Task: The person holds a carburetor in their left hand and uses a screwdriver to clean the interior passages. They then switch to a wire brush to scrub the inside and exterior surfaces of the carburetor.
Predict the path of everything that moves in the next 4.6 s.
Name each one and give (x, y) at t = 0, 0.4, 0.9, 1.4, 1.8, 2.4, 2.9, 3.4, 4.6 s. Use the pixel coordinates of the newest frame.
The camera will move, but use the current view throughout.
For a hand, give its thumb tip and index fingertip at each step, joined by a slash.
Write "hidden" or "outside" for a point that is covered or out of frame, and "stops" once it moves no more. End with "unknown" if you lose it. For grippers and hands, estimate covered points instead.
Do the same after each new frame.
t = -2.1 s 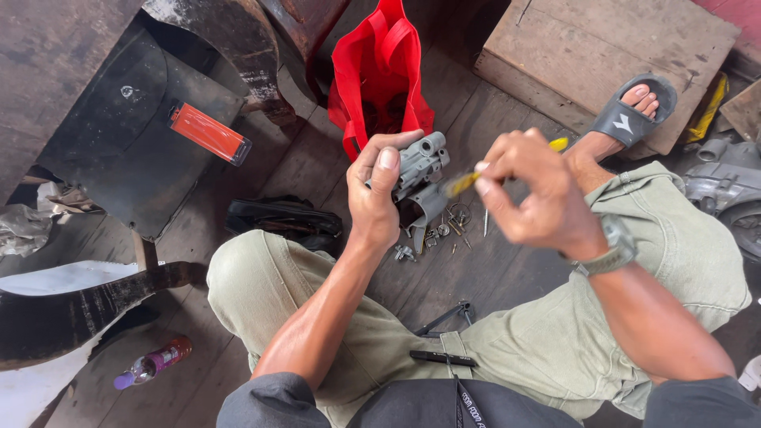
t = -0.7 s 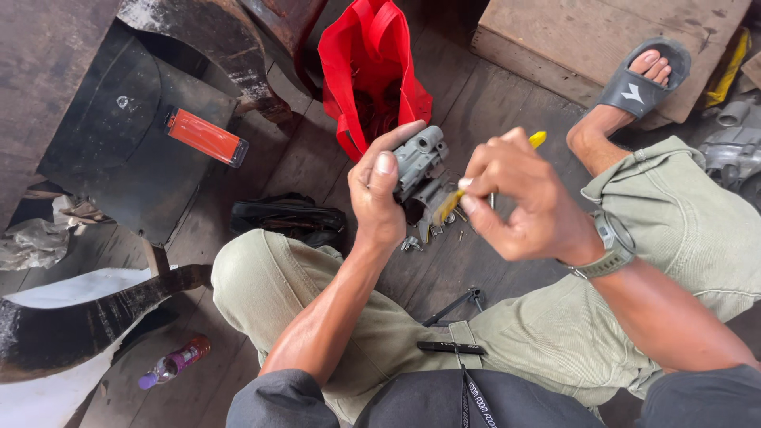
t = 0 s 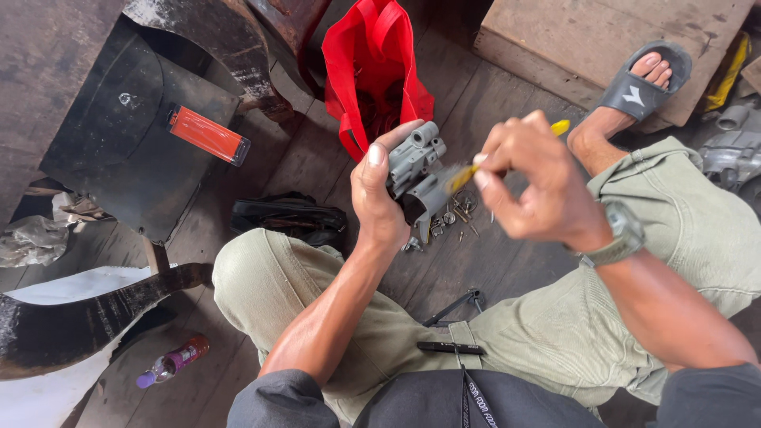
gray metal carburetor: (417, 168) (415, 170) (409, 166) (416, 164) (413, 154) (411, 159) (402, 161) (407, 168) (415, 168)
yellow-handled wire brush: (504, 157) (483, 182) (483, 182) (499, 157) (489, 166) (494, 159) (509, 140) (500, 152) (504, 140)
left hand: (380, 150)/(422, 118) (381, 150)/(419, 123) (364, 133)/(415, 115) (395, 137)/(415, 118) (382, 126)/(418, 120) (379, 130)/(419, 137) (368, 127)/(424, 135) (382, 130)/(424, 151) (384, 136)/(440, 147)
right hand: (476, 169)/(483, 179) (456, 197)/(465, 206) (450, 206)/(457, 211) (468, 175)/(474, 180) (453, 187)/(458, 188) (459, 177)/(464, 183) (478, 154)/(479, 157) (467, 160)/(473, 168) (468, 154)/(478, 161)

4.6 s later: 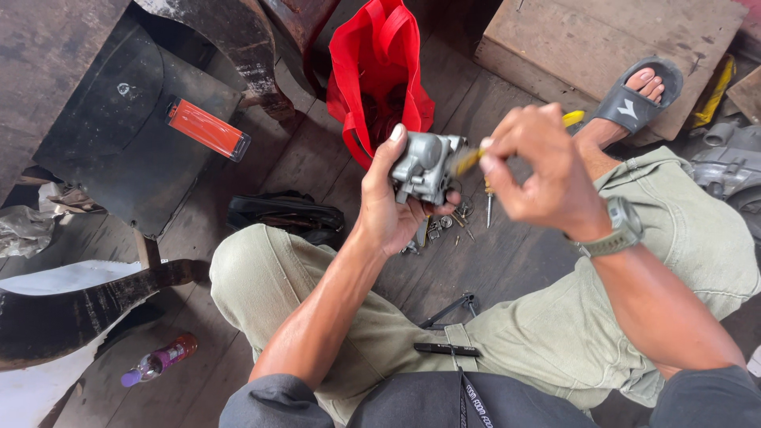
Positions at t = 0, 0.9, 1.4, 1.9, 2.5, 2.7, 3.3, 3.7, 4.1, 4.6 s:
gray metal carburetor: (424, 166) (429, 181) (429, 186) (424, 186) (422, 187) (423, 187) (424, 184) (427, 186) (426, 182) (420, 166)
yellow-handled wire brush: (516, 141) (504, 167) (516, 154) (518, 149) (514, 156) (508, 162) (518, 153) (515, 159) (499, 175) (517, 158)
left hand: (397, 133)/(450, 147) (413, 141)/(448, 152) (415, 147)/(442, 161) (412, 147)/(437, 160) (411, 149)/(436, 160) (411, 149)/(436, 161) (414, 146)/(441, 167) (415, 146)/(443, 178) (405, 139)/(439, 181) (404, 143)/(405, 146)
right hand: (480, 154)/(490, 161) (470, 179)/(478, 193) (479, 168)/(491, 179) (482, 161)/(488, 170) (479, 165)/(485, 176) (474, 170)/(480, 184) (478, 172)/(484, 183) (478, 171)/(486, 182) (467, 191)/(475, 202) (485, 166)/(486, 170)

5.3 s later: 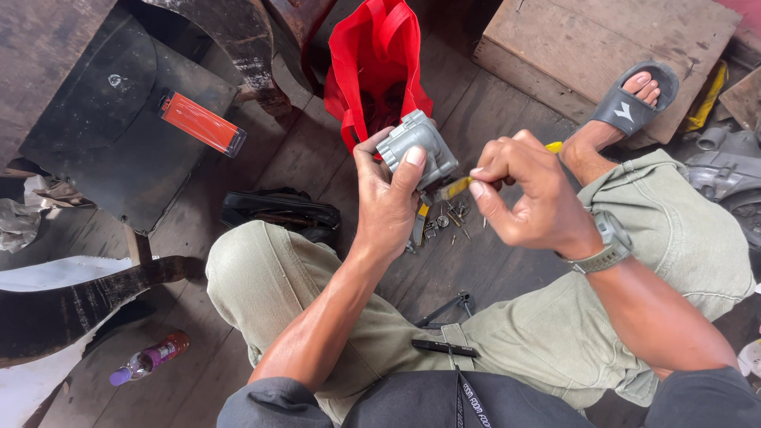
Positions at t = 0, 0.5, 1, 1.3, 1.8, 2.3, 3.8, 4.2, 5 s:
gray metal carburetor: (421, 151) (426, 164) (430, 163) (430, 163) (431, 166) (433, 168) stops
yellow-handled wire brush: (499, 170) (506, 161) (541, 137) (538, 139) (523, 144) (515, 160) (532, 151) (557, 129) (551, 139)
left hand: (415, 156)/(389, 138) (394, 131)/(412, 140) (411, 131)/(420, 147) (408, 134)/(418, 143) (408, 136)/(420, 151) (410, 139)/(423, 155) (420, 140)/(428, 155) stops
right hand: (471, 177)/(479, 183) (474, 172)/(476, 173) (500, 148)/(500, 151) (494, 154)/(492, 158) (479, 160)/(476, 162) (471, 177)/(471, 181) (482, 170)/(479, 170) (498, 153)/(496, 157) (495, 155)/(490, 155)

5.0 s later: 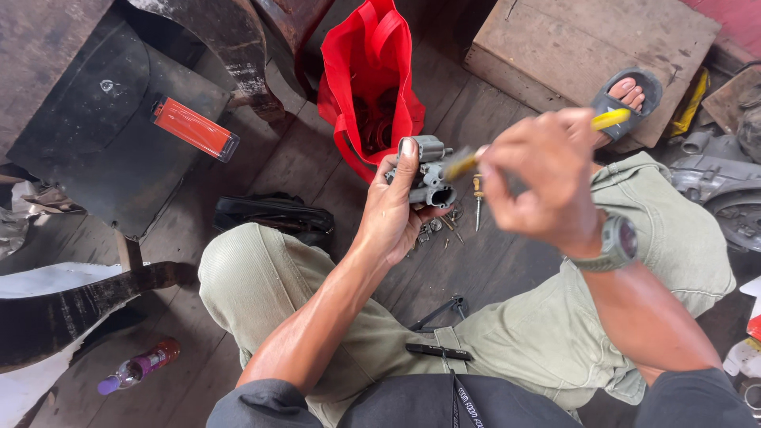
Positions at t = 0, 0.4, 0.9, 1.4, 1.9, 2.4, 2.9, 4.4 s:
gray metal carburetor: (429, 172) (428, 172) (422, 165) (407, 155) (409, 157) (411, 157) (414, 160) (413, 152)
yellow-handled wire brush: (536, 141) (545, 138) (538, 135) (499, 154) (490, 156) (478, 169) (483, 168) (499, 163)
left hand: (409, 143)/(417, 161) (410, 144)/(418, 160) (400, 137)/(407, 153) (387, 143)/(383, 141) (396, 149)/(389, 133) (390, 144)/(389, 134) (396, 149)/(394, 141) (398, 138)/(392, 136)
right hand: (483, 158)/(479, 158) (494, 154)/(493, 155) (494, 146)/(492, 149) (474, 160)/(472, 159) (464, 162)/(466, 160) (452, 166)/(461, 163) (452, 168)/(460, 174) (461, 159)/(469, 162)

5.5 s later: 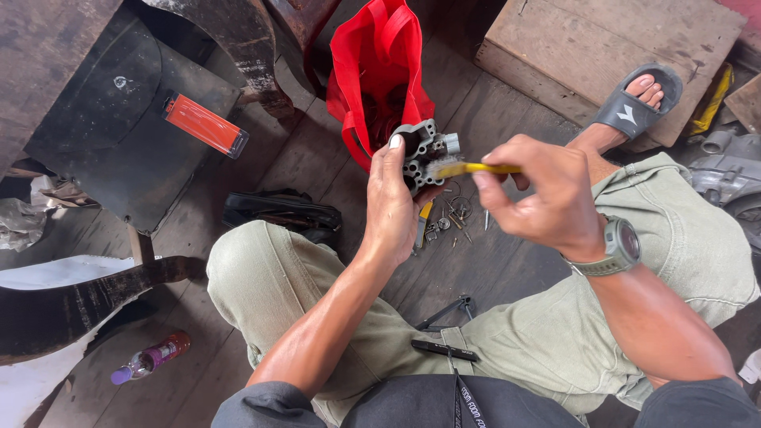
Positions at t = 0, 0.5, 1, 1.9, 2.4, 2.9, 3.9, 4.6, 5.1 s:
gray metal carburetor: (423, 155) (425, 160) (431, 155) (426, 155) (427, 154) (431, 161) (442, 172) (444, 165) (438, 159)
yellow-handled wire brush: (501, 169) (514, 162) (540, 205) (497, 198) (539, 194) (492, 201) (615, 179) (513, 227) (505, 215)
left hand: (393, 141)/(413, 141) (388, 130)/(432, 140) (393, 132)/(421, 137) (396, 150)/(401, 147) (391, 129)/(422, 146) (401, 141)/(418, 152) (412, 142)/(460, 154) (416, 146)/(435, 158) (404, 150)/(417, 160)
right hand: (478, 171)/(492, 161) (519, 161)/(504, 166) (504, 187)/(486, 179) (458, 182)/(464, 178) (502, 173)/(500, 176) (457, 186)/(461, 191) (601, 162)/(587, 157) (480, 212)/(477, 201) (467, 198)/(465, 191)

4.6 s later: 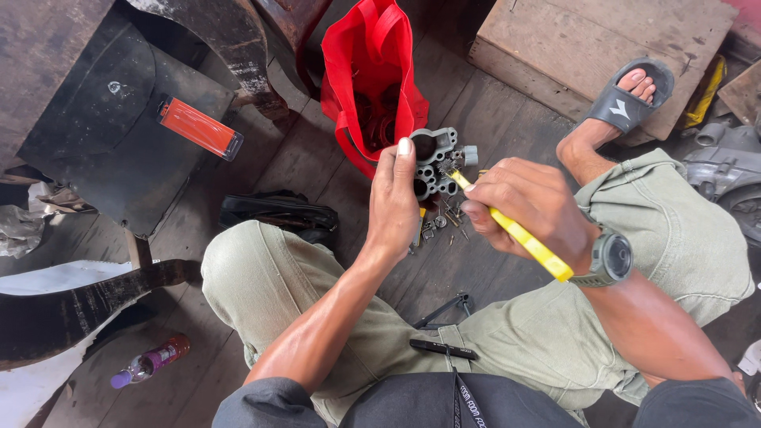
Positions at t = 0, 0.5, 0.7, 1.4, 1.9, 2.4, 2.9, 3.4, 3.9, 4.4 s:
gray metal carburetor: (436, 162) (430, 157) (433, 160) (439, 169) (440, 164) (446, 166) (449, 173) (453, 169) (450, 173) (452, 160)
yellow-handled wire brush: (503, 221) (495, 209) (566, 198) (522, 215) (514, 205) (585, 209) (531, 197) (546, 186) (570, 173) (578, 169)
left hand: (407, 144)/(427, 156) (395, 148)/(410, 158) (400, 146)/(427, 161) (414, 148)/(423, 153) (412, 149)/(419, 159) (415, 143)/(420, 175) (433, 161)/(449, 137) (434, 163)/(451, 142) (408, 158)/(448, 157) (443, 161)/(451, 155)
right hand: (469, 207)/(467, 197) (457, 194)/(455, 187) (556, 190)/(544, 168) (477, 200)/(477, 199) (468, 194)/(465, 184) (541, 192)/(527, 187) (486, 193)/(481, 192) (493, 185)/(493, 181) (505, 177)/(510, 177) (504, 168)/(511, 170)

